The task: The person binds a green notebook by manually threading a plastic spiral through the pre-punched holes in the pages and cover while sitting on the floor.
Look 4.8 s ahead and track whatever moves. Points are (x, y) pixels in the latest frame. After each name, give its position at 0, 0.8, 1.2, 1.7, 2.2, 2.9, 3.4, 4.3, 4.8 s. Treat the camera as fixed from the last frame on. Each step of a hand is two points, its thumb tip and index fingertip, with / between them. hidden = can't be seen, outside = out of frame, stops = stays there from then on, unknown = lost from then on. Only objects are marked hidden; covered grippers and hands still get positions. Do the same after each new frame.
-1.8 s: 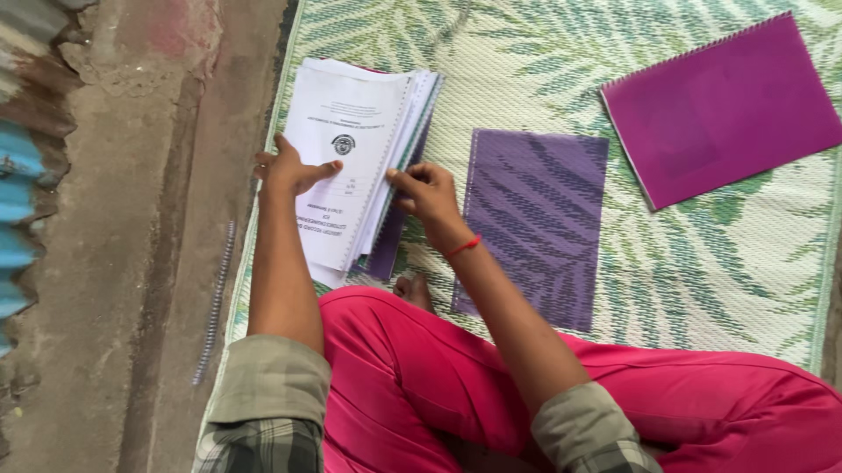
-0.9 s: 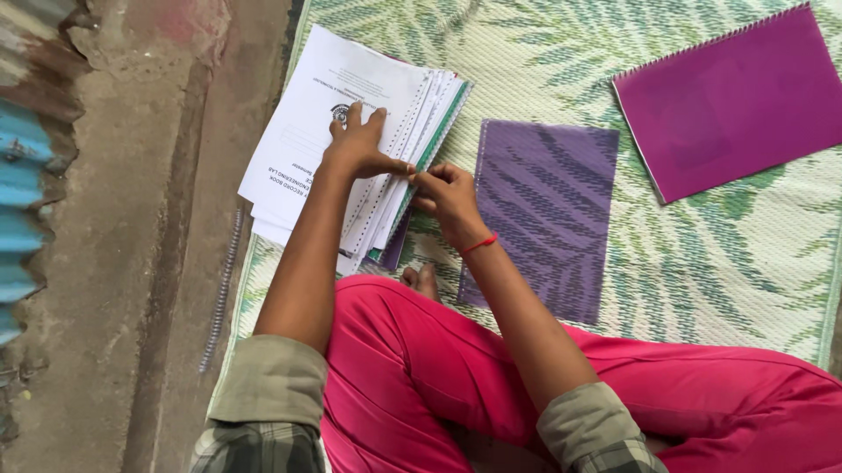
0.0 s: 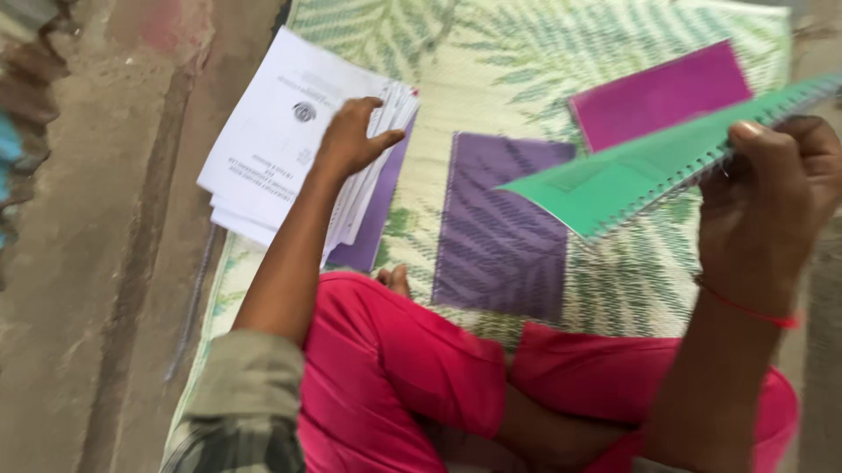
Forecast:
green spiral notebook: (645, 168) (588, 208) (506, 218) (528, 247) (523, 261) (526, 260) (525, 261) (541, 243) (552, 262)
left hand: (406, 133)/(383, 97) (568, 133)/(572, 130) (428, 159)/(435, 150) (462, 182)/(488, 171) (462, 199)/(467, 195) (470, 191)/(475, 187) (486, 196)/(491, 190) (487, 177)/(484, 166) (477, 227)/(464, 225)
right hand: (731, 142)/(736, 155) (719, 168)/(753, 148) (571, 214)/(583, 179) (593, 207)/(601, 180) (592, 218)/(574, 198) (579, 211)/(553, 192) (584, 215)/(560, 193) (584, 186)/(585, 189) (549, 204)/(555, 189)

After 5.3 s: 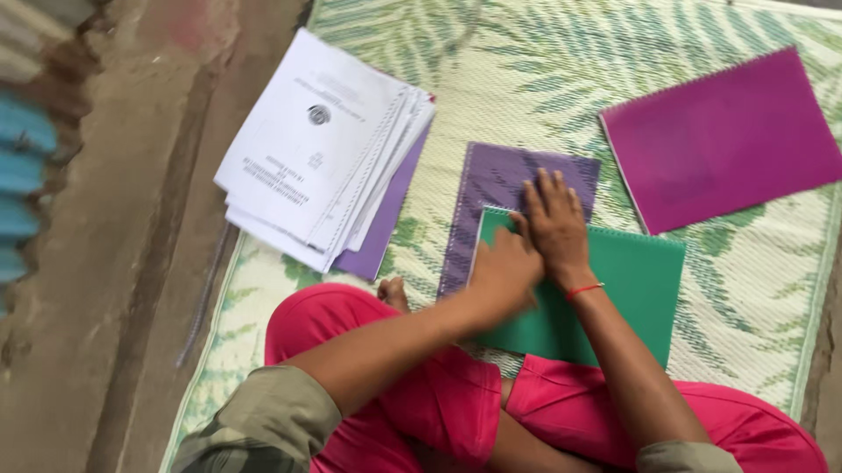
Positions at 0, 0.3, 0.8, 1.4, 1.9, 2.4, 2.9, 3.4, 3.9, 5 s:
green spiral notebook: (579, 292) (573, 289) (575, 289) (570, 282) (544, 286) (545, 282) (546, 279) (545, 285) (547, 276) (547, 289)
left hand: (528, 303)/(522, 255) (515, 313)/(528, 268) (498, 345)/(533, 281) (509, 336)/(539, 282) (506, 311)/(510, 276) (506, 303)/(519, 263) (519, 307)/(526, 270) (524, 306)/(520, 269) (532, 321)/(529, 289) (519, 317)/(524, 283)
right hand: (510, 213)/(527, 177) (512, 226)/(533, 186) (547, 155)/(586, 119) (522, 241)/(533, 195) (499, 221)/(515, 188) (513, 160)/(539, 111) (473, 183)/(488, 124) (455, 214)/(468, 158) (460, 218)/(471, 165) (477, 211)/(503, 156)

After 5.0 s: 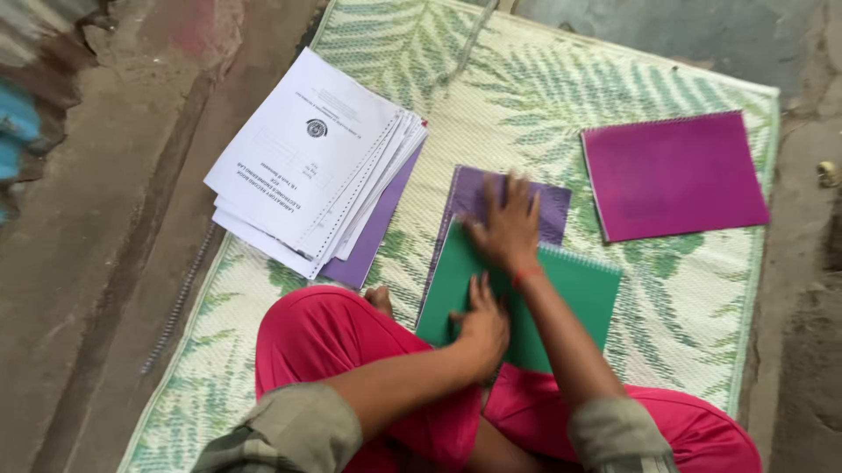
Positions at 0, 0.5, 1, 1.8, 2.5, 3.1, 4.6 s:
green spiral notebook: (520, 297) (523, 296) (526, 284) (524, 294) (524, 279) (525, 276) (510, 297)
left hand: (492, 323)/(498, 291) (490, 338)/(500, 295) (492, 311)/(504, 281) (490, 319)/(504, 288) (489, 314)/(510, 281) (488, 316)/(514, 279) (484, 229)/(497, 229)
right hand: (461, 220)/(489, 171) (479, 175)/(521, 130) (462, 215)/(482, 160) (478, 218)/(493, 168) (501, 177)/(523, 131) (513, 195)/(536, 153) (532, 256)/(535, 229)

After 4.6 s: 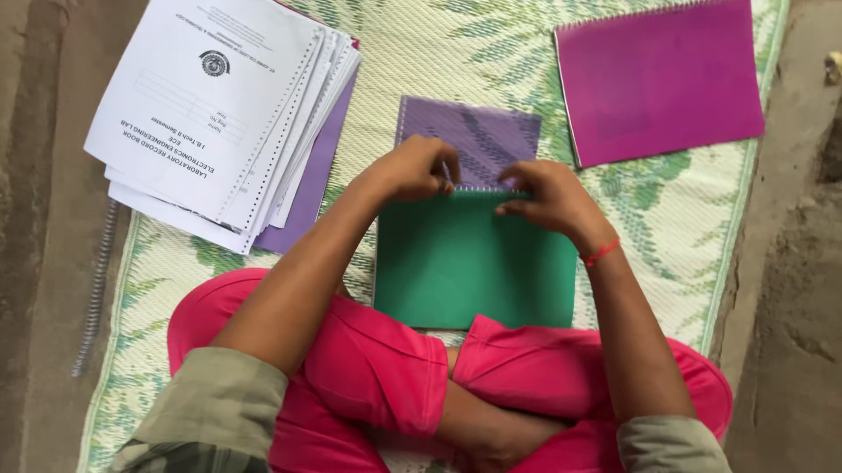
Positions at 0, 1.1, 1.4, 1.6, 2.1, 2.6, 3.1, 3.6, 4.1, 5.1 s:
left hand: (440, 184)/(455, 181) (453, 213)/(454, 193) (456, 203)/(458, 179) (459, 173)/(470, 169) (464, 211)/(468, 182) (457, 202)/(470, 180) (438, 204)/(451, 177) (454, 207)/(470, 169) (455, 200)/(473, 170) (443, 197)/(448, 181)
right hand: (497, 210)/(498, 177) (483, 208)/(491, 194) (479, 200)/(487, 183) (486, 187)/(493, 178) (480, 201)/(485, 187) (479, 206)/(480, 187) (478, 190)/(492, 184) (473, 192)/(488, 184) (475, 190)/(477, 184) (472, 196)/(481, 172)

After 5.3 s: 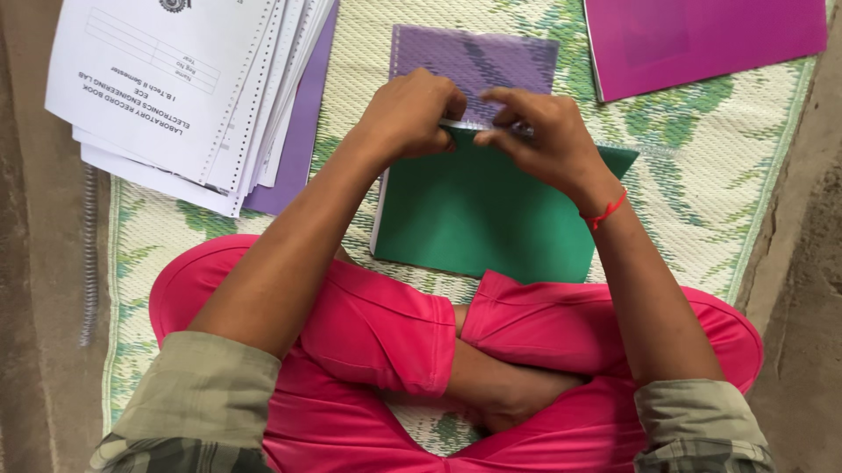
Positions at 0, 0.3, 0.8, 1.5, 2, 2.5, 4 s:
right hand: (481, 143)/(485, 105) (476, 134)/(486, 114) (485, 134)/(480, 91) (490, 143)/(484, 93) (487, 138)/(479, 101) (493, 128)/(485, 91) (500, 126)/(492, 96)

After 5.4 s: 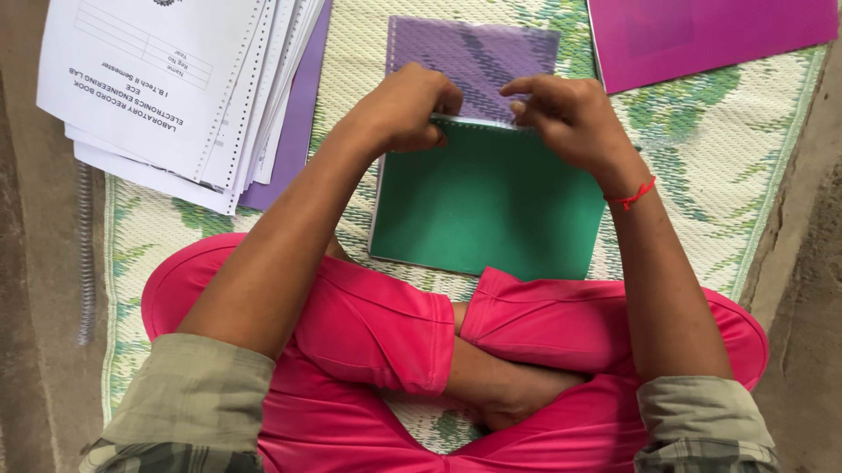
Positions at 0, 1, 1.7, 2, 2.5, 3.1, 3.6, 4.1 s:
left hand: (439, 141)/(443, 120) (440, 140)/(442, 119) (439, 140)/(438, 118) (428, 136)/(431, 108) (424, 137)/(425, 113) (423, 133)/(422, 110) (420, 130)/(418, 108) (460, 99)/(469, 86)
right hand: (508, 116)/(501, 94) (500, 140)/(496, 90) (511, 130)/(507, 91) (599, 155)/(606, 125) (629, 141)/(631, 130) (634, 131)/(632, 132) (630, 123)/(626, 128) (618, 123)/(614, 110)

